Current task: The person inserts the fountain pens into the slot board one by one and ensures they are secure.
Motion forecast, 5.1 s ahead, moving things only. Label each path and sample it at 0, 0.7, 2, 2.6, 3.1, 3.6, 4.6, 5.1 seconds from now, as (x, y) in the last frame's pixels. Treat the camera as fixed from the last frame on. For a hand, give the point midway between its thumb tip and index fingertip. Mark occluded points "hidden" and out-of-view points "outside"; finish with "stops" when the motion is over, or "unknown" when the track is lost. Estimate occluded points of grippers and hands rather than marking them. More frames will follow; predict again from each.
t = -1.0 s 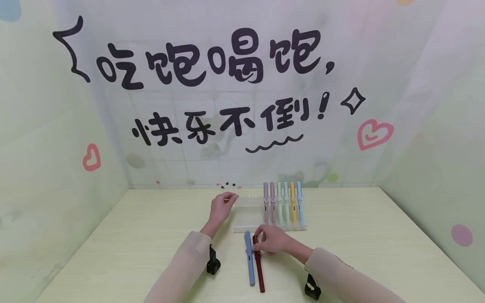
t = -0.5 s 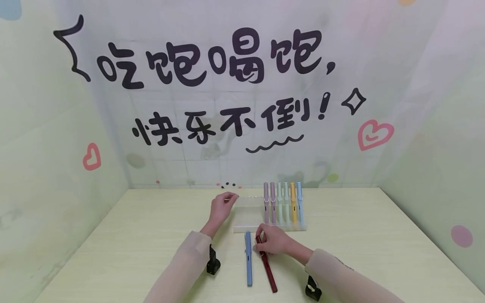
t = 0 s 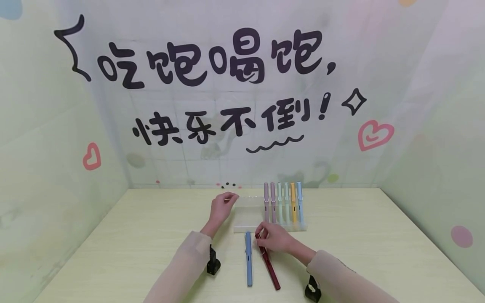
dark red fountain pen: (268, 262) (265, 248) (262, 209) (263, 198) (262, 202) stops
right hand: (249, 238) (250, 222) (254, 185) (257, 179) (257, 183) (254, 186) stops

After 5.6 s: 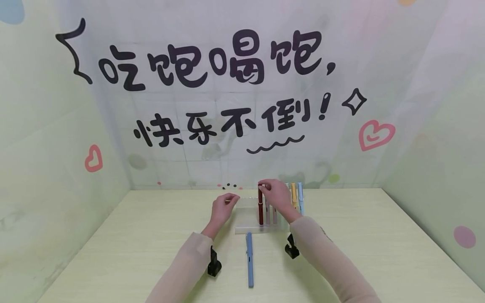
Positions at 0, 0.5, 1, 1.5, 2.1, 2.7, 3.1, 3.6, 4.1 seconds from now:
right hand: (251, 185) (252, 185) (253, 184) (251, 199) (247, 222) (243, 235) (240, 239) (243, 241) (244, 241)

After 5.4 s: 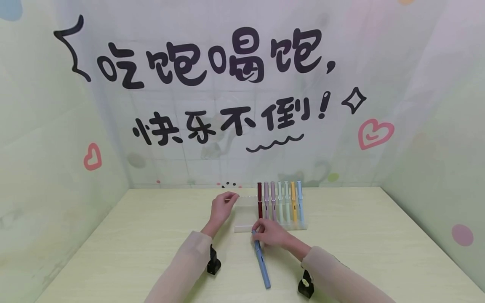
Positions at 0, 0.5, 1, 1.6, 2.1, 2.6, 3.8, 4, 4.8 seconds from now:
blue fountain pen: (261, 259) (259, 253) (259, 238) (261, 216) (258, 203) (257, 198) (255, 204) (255, 204) hidden
right hand: (246, 234) (246, 226) (249, 212) (251, 192) (251, 181) (252, 178) (247, 187) (247, 187) unknown

